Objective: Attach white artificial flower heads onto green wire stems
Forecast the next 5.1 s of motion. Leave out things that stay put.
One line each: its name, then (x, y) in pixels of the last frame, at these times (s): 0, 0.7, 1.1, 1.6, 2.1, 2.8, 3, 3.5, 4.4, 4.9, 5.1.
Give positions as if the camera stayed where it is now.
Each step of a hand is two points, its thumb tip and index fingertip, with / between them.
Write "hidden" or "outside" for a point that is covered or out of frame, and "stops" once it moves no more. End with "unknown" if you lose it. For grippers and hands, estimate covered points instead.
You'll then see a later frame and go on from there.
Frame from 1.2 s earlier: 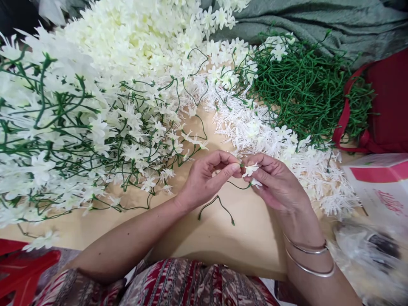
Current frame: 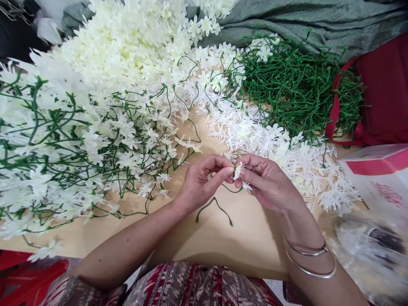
white flower head: hidden hidden hidden hidden hidden hidden hidden (229, 201) (245, 160) (259, 176) (257, 174)
left hand: (237, 172)/(231, 173) (239, 172)/(231, 176) (239, 170)/(232, 173) (234, 168)/(231, 170) (237, 172)/(234, 177) (241, 190)/(243, 187) (228, 219)/(229, 212) (238, 208)/(237, 201) (241, 161)/(238, 160) (261, 180)/(249, 174) (258, 177)/(249, 174)
right hand: (236, 172)/(237, 172) (232, 172)/(237, 172) (233, 170)/(238, 169) (233, 170)/(236, 166) (232, 176)/(239, 176) (243, 165)/(239, 163) (246, 159)/(245, 158) (222, 163)/(220, 162) (265, 180)/(263, 178) (265, 187)/(278, 195) (272, 185)/(281, 191)

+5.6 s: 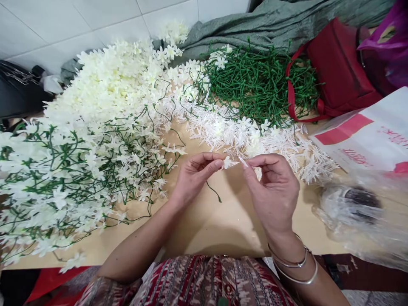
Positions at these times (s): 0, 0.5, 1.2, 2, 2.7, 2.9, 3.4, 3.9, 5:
V-shaped green wire stem: (210, 187) (210, 187) (210, 187) (210, 187) (219, 197) (213, 187) (207, 180) (207, 183) (206, 183)
white flower head: (228, 162) (228, 163) (230, 167) (231, 174) (241, 169) (240, 167) (229, 175) (222, 177) (220, 174)
left hand: (226, 163)/(224, 161) (226, 164)/(224, 164) (227, 167)/(228, 165) (231, 176)/(224, 162) (224, 198)/(220, 200) (223, 184)/(222, 184) (218, 174)/(215, 174) (220, 177)/(217, 179) (216, 176)/(217, 176)
right hand: (242, 165)/(248, 167) (235, 170)/(243, 169) (232, 173)/(236, 175) (231, 172)/(227, 172) (240, 171)/(245, 169) (239, 168)/(243, 167) (223, 175)/(226, 176) (220, 177)/(224, 179) (217, 174)/(221, 172)

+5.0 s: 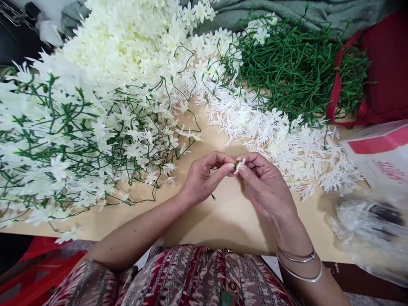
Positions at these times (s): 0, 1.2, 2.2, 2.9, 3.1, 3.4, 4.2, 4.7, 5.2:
V-shaped green wire stem: (220, 173) (220, 173) (218, 169) (209, 151) (211, 148) (210, 165) (207, 185) stops
white flower head: (240, 166) (237, 164) (235, 159) (221, 143) (225, 138) (213, 156) hidden hidden hidden
white spiky flower piece: hidden hidden hidden (265, 142) (275, 138) (274, 144) (258, 154) (261, 151) (262, 149)
left hand: (238, 167)/(233, 168) (235, 165)/(230, 167) (229, 161)/(227, 160) (222, 177)/(217, 174) (224, 175)/(218, 175) (241, 197)/(234, 191) (237, 127)/(234, 123) (239, 111)/(228, 115) (236, 103)/(224, 112)
right hand: (237, 165)/(239, 164) (239, 162)/(240, 159) (240, 162)/(244, 158) (267, 143)/(263, 145) (276, 139)/(273, 137) (276, 148)/(274, 145) (265, 157)/(259, 157) (267, 154)/(261, 154) (268, 152)/(262, 153)

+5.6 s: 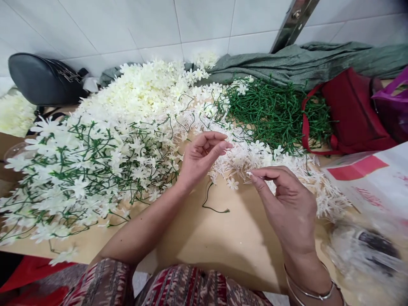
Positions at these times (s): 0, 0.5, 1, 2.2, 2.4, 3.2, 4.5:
V-shaped green wire stem: (203, 206) (203, 206) (203, 206) (203, 206) (203, 206) (203, 206) (225, 218)
white spiky flower piece: (249, 173) (249, 170) (247, 169) (260, 169) (261, 169) (259, 168) (258, 175)
left hand: (229, 144)/(226, 141) (243, 158)/(240, 156) (249, 160)/(238, 160) (257, 172)/(263, 169) (257, 175)/(264, 174) (256, 171)/(254, 172) (235, 225)/(230, 222)
right hand: (252, 177)/(250, 178) (249, 175)/(252, 180) (248, 174)/(250, 179) (252, 172)/(255, 182) (253, 172)/(256, 182) (255, 170)/(260, 166) (254, 176)/(259, 176)

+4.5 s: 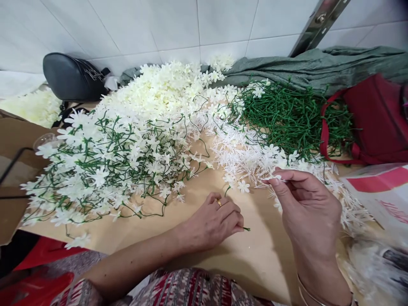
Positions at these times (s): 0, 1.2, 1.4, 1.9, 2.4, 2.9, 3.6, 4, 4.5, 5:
V-shaped green wire stem: (233, 219) (232, 187) (232, 188) (231, 187) (234, 185) (235, 188) (206, 178) hidden hidden hidden
white spiky flower piece: (273, 177) (241, 192) (240, 192) (237, 191) (243, 188) (240, 192) (216, 176) hidden hidden hidden
left hand: (244, 227)/(239, 223) (237, 190)/(234, 191) (237, 191)/(234, 193) (237, 191)/(231, 194) (236, 191)/(234, 191) (236, 191)/(234, 195) (201, 183)/(206, 176) (219, 201)/(233, 193) (212, 185)/(205, 187) (219, 196)/(222, 193)
right hand: (268, 178)/(274, 178) (237, 190)/(241, 191) (236, 191)/(241, 191) (233, 189)/(236, 192) (236, 187)/(242, 186) (236, 189)/(239, 192) (257, 182)/(259, 178) (232, 190)/(230, 188) (246, 183)/(245, 189) (229, 196)/(230, 199)

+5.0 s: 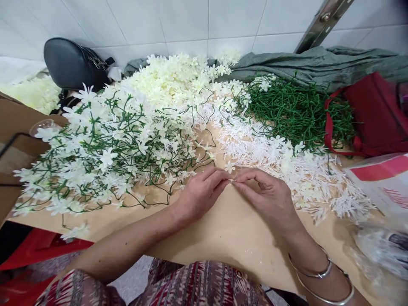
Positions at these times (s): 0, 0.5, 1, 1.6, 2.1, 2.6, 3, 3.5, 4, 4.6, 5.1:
small white petalled flower head: (229, 167) (231, 198) (225, 180) (227, 174) (229, 173) (238, 188) (238, 188) (238, 188) (238, 188) (238, 188) (238, 176)
small white flower center: hidden (233, 160) (235, 167) (238, 179) (235, 178) (235, 176) (239, 175) (241, 174) (239, 175) (242, 174) (242, 173)
left hand: (228, 182)/(231, 180) (227, 194)/(229, 197) (226, 181)/(223, 179) (227, 173)/(225, 175) (228, 172)/(224, 174) (236, 178)/(234, 178) (236, 179)/(236, 178) (237, 179)/(236, 178) (237, 177)/(235, 175) (240, 179)/(239, 178) (238, 173)/(234, 174)
right hand: (238, 182)/(238, 186) (235, 160)/(234, 163) unknown

